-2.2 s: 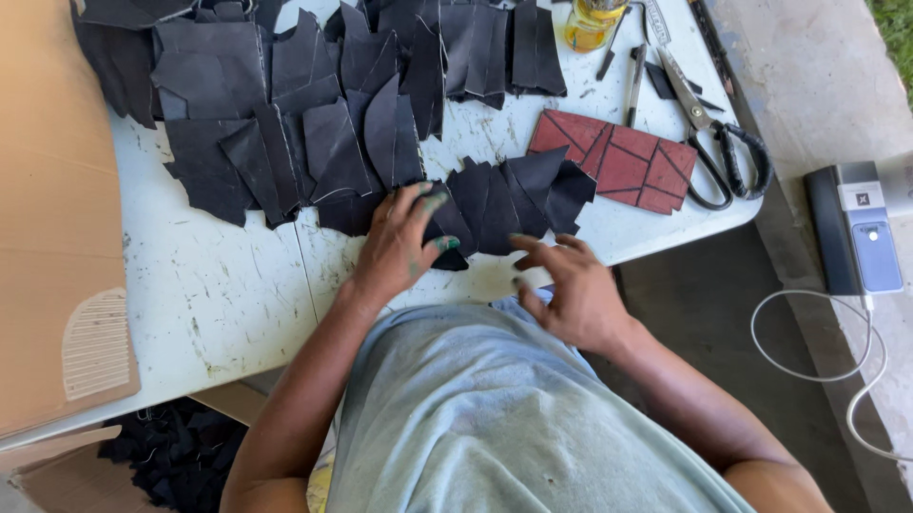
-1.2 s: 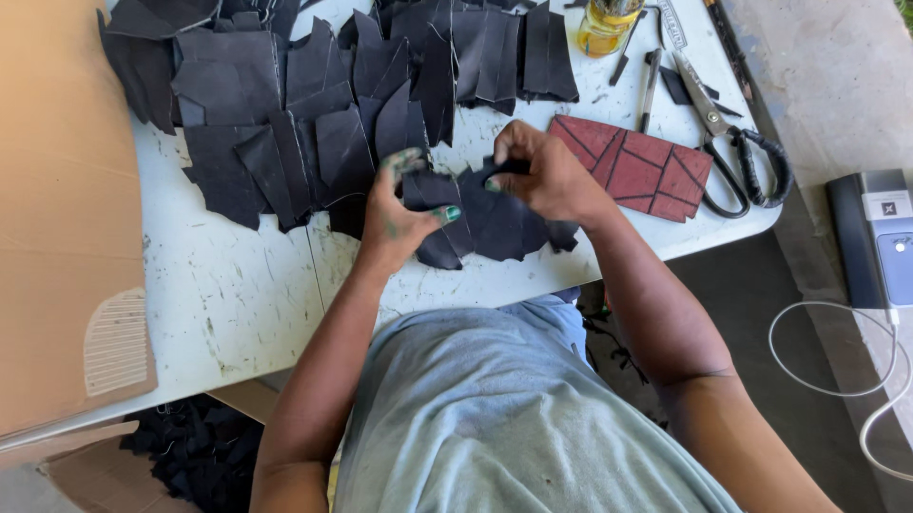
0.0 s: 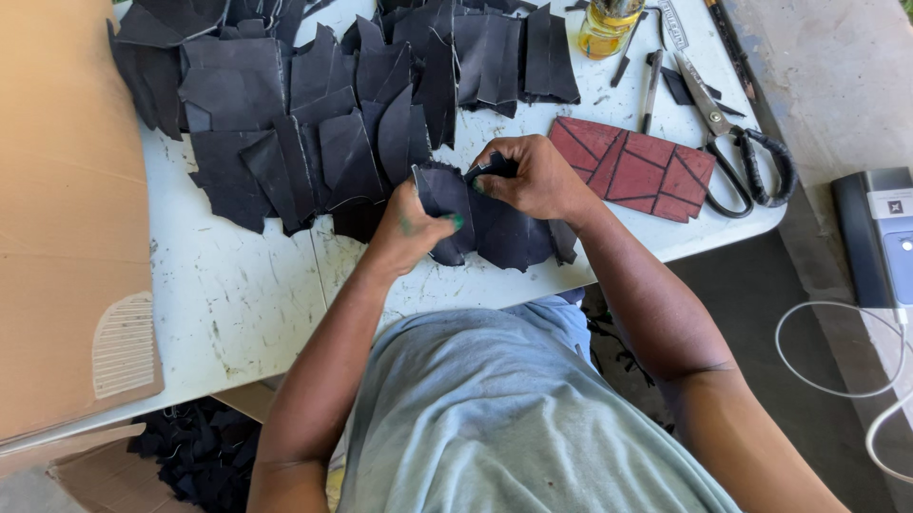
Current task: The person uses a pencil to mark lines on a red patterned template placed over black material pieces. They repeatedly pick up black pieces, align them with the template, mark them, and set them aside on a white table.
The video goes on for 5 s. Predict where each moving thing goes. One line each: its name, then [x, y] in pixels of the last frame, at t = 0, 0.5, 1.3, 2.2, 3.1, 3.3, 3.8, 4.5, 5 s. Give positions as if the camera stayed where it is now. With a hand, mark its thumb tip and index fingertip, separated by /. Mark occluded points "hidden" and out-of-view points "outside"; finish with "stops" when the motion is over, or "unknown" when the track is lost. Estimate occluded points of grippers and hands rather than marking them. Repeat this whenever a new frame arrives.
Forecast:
black leather patchwork piece: [492, 221] [474, 221] [490, 222] [473, 158] [474, 187] [471, 190] [501, 182] [502, 184] [493, 186]
red patterned template: [631, 168] [631, 168] [652, 129] [477, 205] [482, 181] [483, 185] [500, 183] stops
grey marking pen: [652, 90] [652, 90] hidden [588, 164] [609, 135] [610, 137] [629, 134] [622, 134] [631, 132]
left hand: [457, 221]/[459, 192] [399, 207]/[412, 195] [408, 220]/[430, 194] [397, 212]/[399, 168] [404, 194]/[407, 164] [412, 197]/[412, 169] [377, 172]/[409, 173] [419, 196]/[424, 171] [415, 192]/[421, 163]
right hand: [475, 185]/[471, 175] [615, 107]/[637, 74] [655, 180]/[680, 95] [568, 213]/[543, 165] [557, 184]/[550, 160] [558, 189]/[555, 167] [583, 175]/[579, 160] stops

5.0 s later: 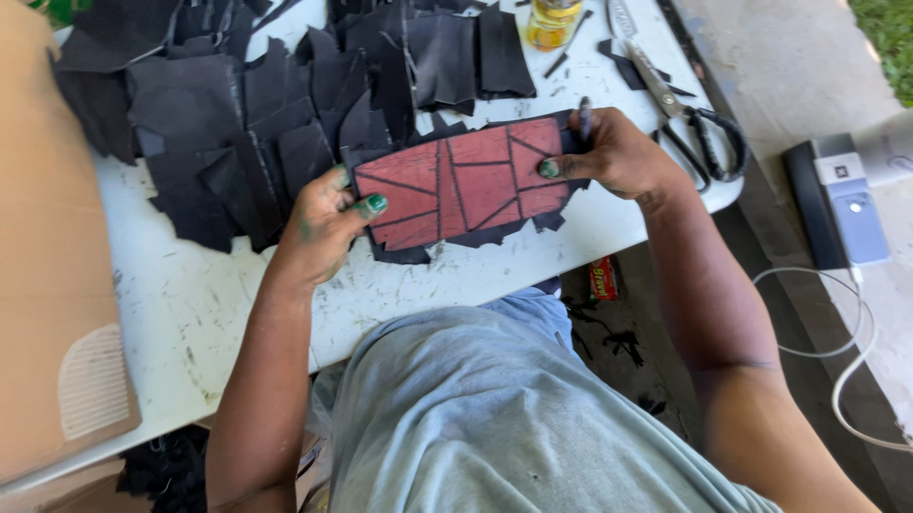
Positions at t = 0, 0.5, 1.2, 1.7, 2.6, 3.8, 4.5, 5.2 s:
black leather patchwork piece: [462, 187] [464, 183] [472, 179] [463, 184] [466, 208] [452, 205] stops
red patterned template: [459, 184] [465, 183] [470, 182] [463, 183] [462, 205] [447, 204] stops
grey marking pen: [585, 121] [595, 135] [594, 132] [593, 130] [539, 153] [416, 164] [364, 185] [359, 201]
left hand: [383, 201]/[386, 171] [390, 205]/[392, 177] [387, 201]/[365, 153] [386, 200]/[356, 149] [401, 225]/[388, 195] [488, 241]/[478, 195] [500, 239]/[483, 197] [504, 239]/[483, 201]
right hand: [547, 168]/[552, 156] [552, 179]/[554, 165] [552, 171]/[547, 149] [550, 172]/[575, 159] [524, 195]/[537, 167] [411, 187]/[394, 180] [371, 208]/[370, 199] [368, 233]/[372, 222]

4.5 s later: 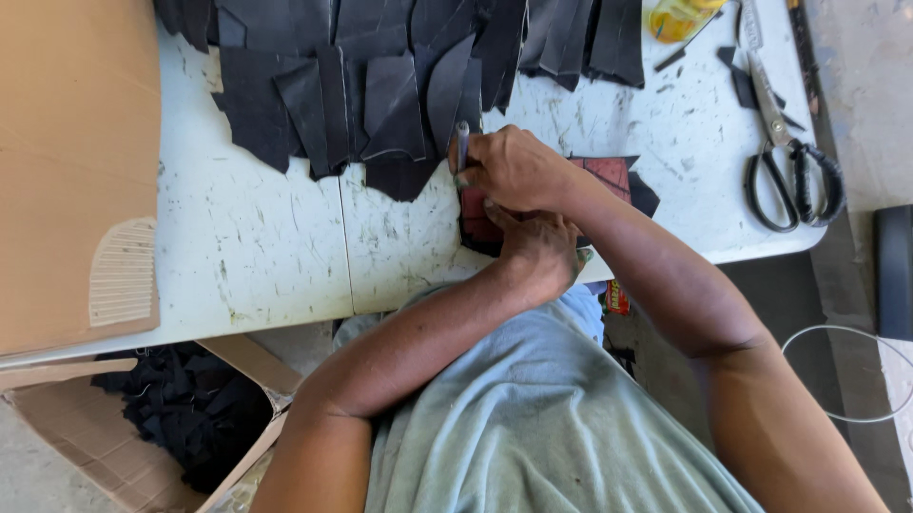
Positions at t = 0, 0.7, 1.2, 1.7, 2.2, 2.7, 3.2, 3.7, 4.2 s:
grey marking pen: [461, 151] [452, 168] [459, 162] [463, 135] [460, 123] [523, 112] [651, 119] [492, 115] [484, 112]
left hand: [582, 245]/[573, 196] [585, 246]/[571, 200] [587, 246]/[569, 201] [586, 248]/[566, 204] [587, 248]/[565, 204] [583, 259]/[579, 184] [586, 237]/[584, 186] [567, 232]/[583, 193] [570, 226]/[582, 194]
right hand: [462, 178]/[461, 167] [453, 204]/[458, 193] [467, 179]/[474, 166] [467, 156]/[465, 142] [462, 148]/[460, 133] [517, 143]/[512, 133] [637, 152]/[625, 140] [501, 150]/[492, 138] [482, 147]/[476, 139]

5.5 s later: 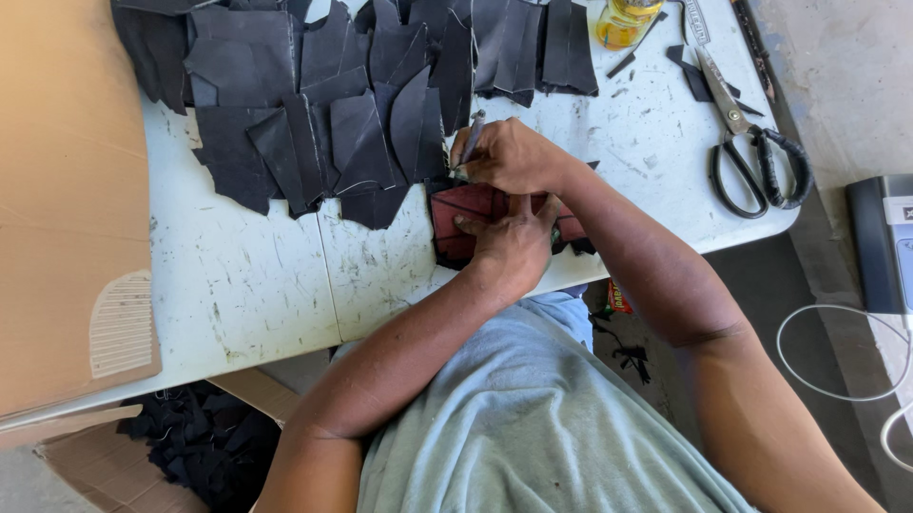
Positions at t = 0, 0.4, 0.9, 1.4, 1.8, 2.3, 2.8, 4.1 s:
grey marking pen: [469, 143] [523, 119] [581, 119] [601, 115] [587, 122] [631, 205] [624, 149] [633, 203]
left hand: [534, 245]/[547, 194] [534, 246]/[548, 193] [541, 246]/[551, 193] [551, 242]/[565, 188] [557, 237]/[566, 188] [555, 238]/[566, 186] [554, 238]/[567, 186] [544, 235]/[576, 197]
right hand: [477, 172]/[477, 165] [510, 158]/[507, 151] [567, 154]/[557, 145] [587, 151]/[580, 145] [583, 153]/[583, 145] [615, 216]/[610, 206] [609, 168]/[607, 153] [617, 224]/[614, 212]

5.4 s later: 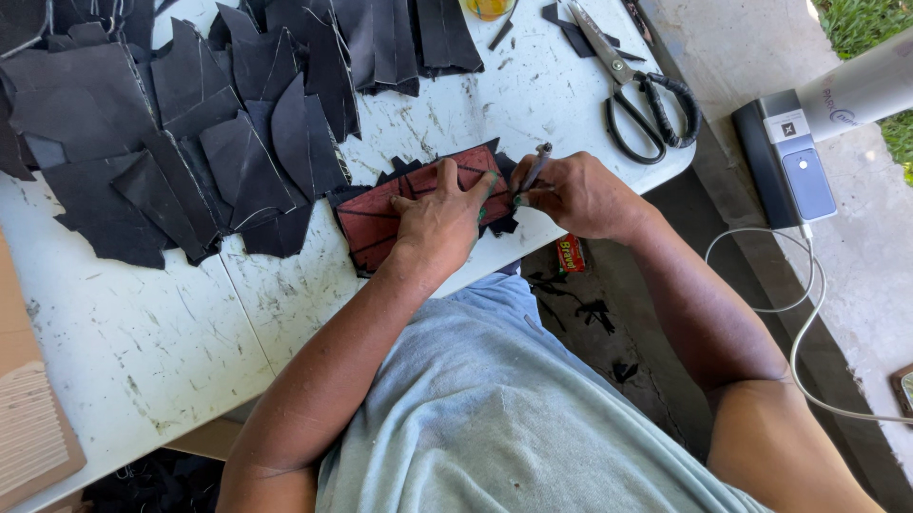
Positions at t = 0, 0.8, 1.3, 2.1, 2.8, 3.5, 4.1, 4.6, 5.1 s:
grey marking pen: [531, 174] [521, 194] [492, 209] [450, 227] [443, 232] [440, 231] [399, 261] [402, 257] [410, 257]
left hand: [462, 219]/[486, 173] [461, 216]/[485, 173] [461, 207]/[471, 190] [415, 228]/[436, 207] [378, 234]/[434, 212] [367, 236]/[431, 207] [362, 236]/[427, 210] [365, 246]/[427, 213] [360, 244]/[432, 212]
right hand: [526, 203]/[522, 190] [509, 211]/[507, 204] [488, 229]/[478, 217] [453, 243]/[446, 236] [435, 251]/[426, 243] [421, 255]/[412, 244] [392, 278]/[385, 264] [395, 276]/[385, 266] [407, 266]/[398, 253]

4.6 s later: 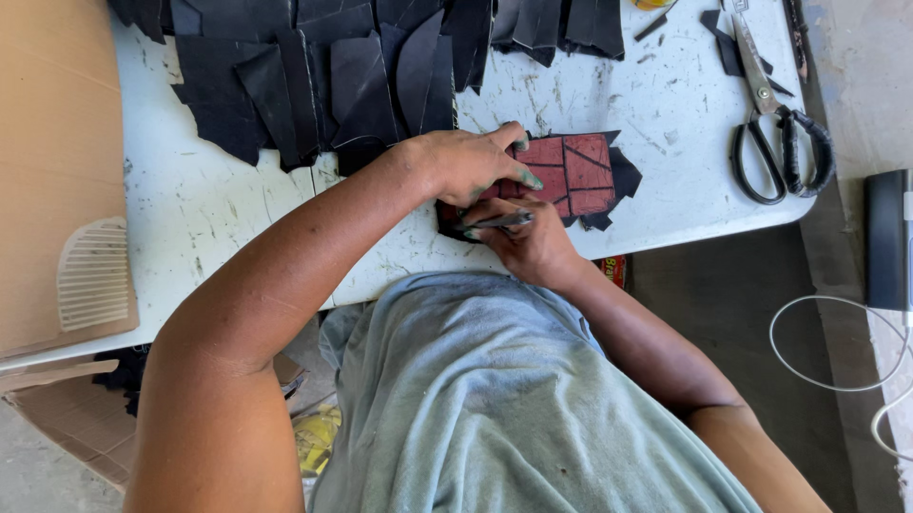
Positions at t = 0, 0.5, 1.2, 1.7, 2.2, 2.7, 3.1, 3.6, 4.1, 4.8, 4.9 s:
grey marking pen: [496, 221] [507, 223] [498, 271] [494, 140] [447, 171] [446, 173] [450, 188] [461, 191] stops
left hand: [458, 201]/[526, 187] [455, 197]/[533, 187] [461, 268]/[514, 248] [551, 256]/[532, 194] [553, 250]/[535, 198] [554, 246]/[543, 191] [553, 245]/[545, 190] stops
right hand: [483, 237]/[478, 225] [501, 230]/[496, 215] [495, 294]/[495, 279] [478, 172]/[477, 161] [443, 191]/[444, 184] [444, 198]/[459, 193] [448, 211]/[451, 201] [456, 213]/[455, 203] stops

